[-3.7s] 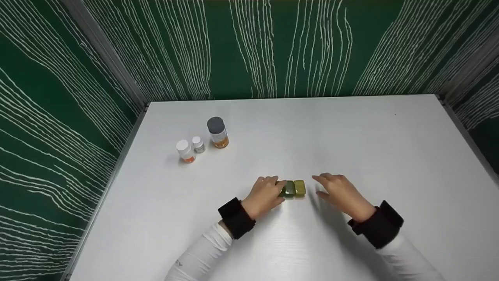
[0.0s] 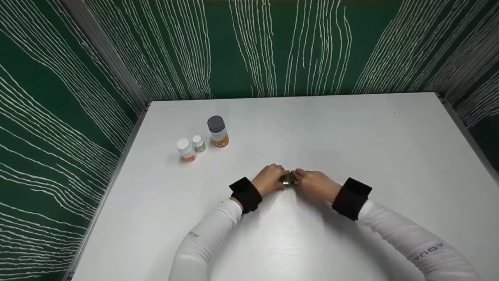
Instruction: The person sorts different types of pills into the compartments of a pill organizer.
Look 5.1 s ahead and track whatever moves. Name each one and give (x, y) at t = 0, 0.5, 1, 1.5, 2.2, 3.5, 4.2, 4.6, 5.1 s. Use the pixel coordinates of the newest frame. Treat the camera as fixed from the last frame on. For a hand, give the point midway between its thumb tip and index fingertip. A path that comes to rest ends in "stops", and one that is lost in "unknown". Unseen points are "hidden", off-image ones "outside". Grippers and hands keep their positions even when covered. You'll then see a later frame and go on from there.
green pill organizer: (288, 180) (289, 179) (288, 174) (288, 167) stops
large gray pill bottle with orange label: (219, 136) (219, 136) (219, 136) (220, 133) (231, 134) (289, 181) (291, 182) (291, 188) (291, 187)
gray bottle cap with orange inside: (215, 123) (215, 123) (215, 123) (216, 122) (227, 120) (290, 170) (293, 171) (293, 176) (293, 175)
left hand: (296, 180) (297, 177) (296, 168) (232, 127) (245, 129) (302, 176) (304, 179) (304, 184) (305, 184)

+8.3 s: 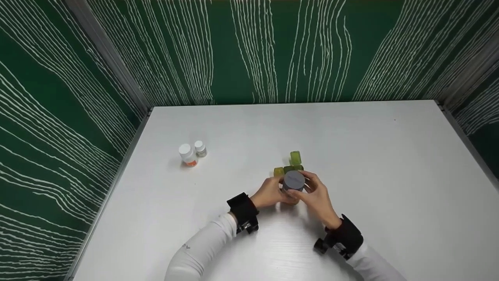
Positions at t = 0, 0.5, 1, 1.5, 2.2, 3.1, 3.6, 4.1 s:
large gray pill bottle with orange label: (292, 192) (291, 192) (291, 192) (292, 191) (292, 190) (292, 189) (297, 177) (300, 176)
gray bottle cap with orange inside: (294, 180) (293, 180) (293, 180) (293, 179) (323, 168) (340, 176) (351, 182) (351, 182)
left hand: (306, 190) (303, 190) (304, 189) (304, 190) (304, 189) (304, 189) (310, 179) (313, 177)
right hand: (304, 180) (303, 177) (302, 179) (303, 179) (329, 166) unknown

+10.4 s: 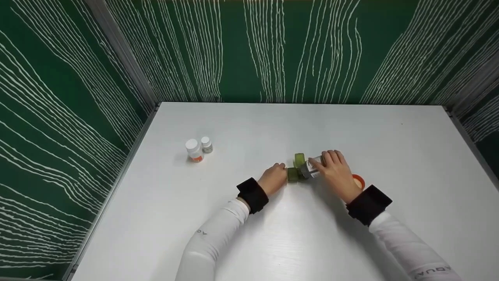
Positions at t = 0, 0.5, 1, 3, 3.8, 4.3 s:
large gray pill bottle with orange label: (314, 167) (315, 167) (320, 168) (301, 189) stops
gray bottle cap with orange inside: (357, 182) (357, 182) (357, 182) (349, 183) (320, 167) (308, 175)
right hand: (329, 159) (331, 161) (329, 168) (356, 184) (329, 166) (319, 174)

